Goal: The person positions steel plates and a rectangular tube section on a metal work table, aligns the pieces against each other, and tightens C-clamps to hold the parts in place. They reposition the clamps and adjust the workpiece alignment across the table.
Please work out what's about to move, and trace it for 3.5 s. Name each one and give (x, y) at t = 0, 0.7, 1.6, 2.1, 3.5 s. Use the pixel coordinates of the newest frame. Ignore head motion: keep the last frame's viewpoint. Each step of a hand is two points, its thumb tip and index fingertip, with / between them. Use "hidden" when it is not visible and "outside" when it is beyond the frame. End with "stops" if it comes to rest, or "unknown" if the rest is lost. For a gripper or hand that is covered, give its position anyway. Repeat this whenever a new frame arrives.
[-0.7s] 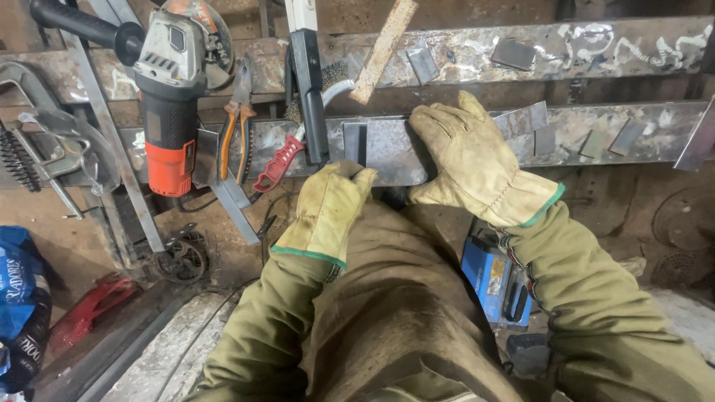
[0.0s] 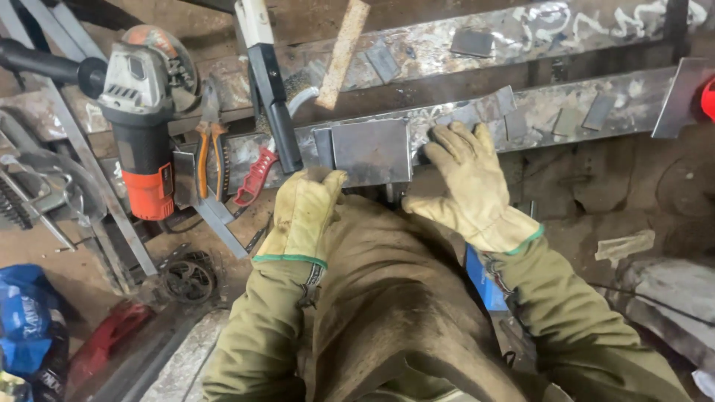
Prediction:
rectangular steel tube section: (371, 152) (374, 147) (379, 143) (384, 141) (427, 149)
left hand: (342, 176)/(336, 191) (344, 167)/(337, 180) (349, 172)/(342, 173) (375, 170)/(344, 169) (446, 174)/(442, 104)
right hand: (405, 207)/(429, 144) (402, 214)/(425, 148) (403, 199)/(427, 143) (427, 188)/(454, 139) (435, 167)/(441, 175)

